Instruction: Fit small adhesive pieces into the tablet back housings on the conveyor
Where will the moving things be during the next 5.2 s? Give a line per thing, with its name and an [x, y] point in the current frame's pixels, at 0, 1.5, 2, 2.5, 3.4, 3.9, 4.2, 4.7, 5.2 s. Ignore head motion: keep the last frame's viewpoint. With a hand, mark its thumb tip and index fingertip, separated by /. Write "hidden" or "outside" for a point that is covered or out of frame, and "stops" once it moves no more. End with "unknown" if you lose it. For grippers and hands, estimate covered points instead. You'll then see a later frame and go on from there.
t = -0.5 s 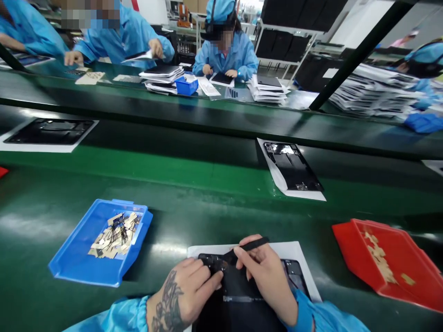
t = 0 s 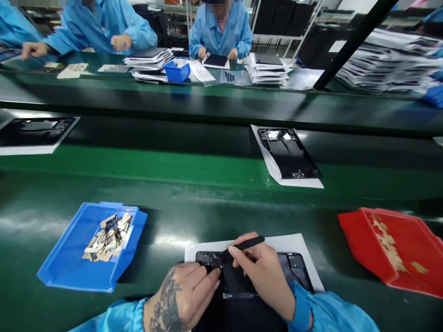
black tweezers: [244, 245] [248, 258] [247, 257] [246, 242] [248, 247] [248, 249] [242, 264] [252, 243] [280, 261]
left hand: [214, 282]/[222, 271] [211, 276]/[215, 256] [212, 278]/[215, 257] [212, 278]/[215, 256] [213, 279]/[222, 255] [214, 282]/[225, 254] [211, 282]/[223, 261] stops
right hand: [231, 246]/[234, 247] [234, 255]/[235, 254] [234, 255]/[234, 255] [234, 241]/[241, 241] [235, 245]/[239, 246] [237, 249]/[233, 243] [227, 263]/[227, 263] [239, 243]/[238, 243] [266, 259]/[261, 254]

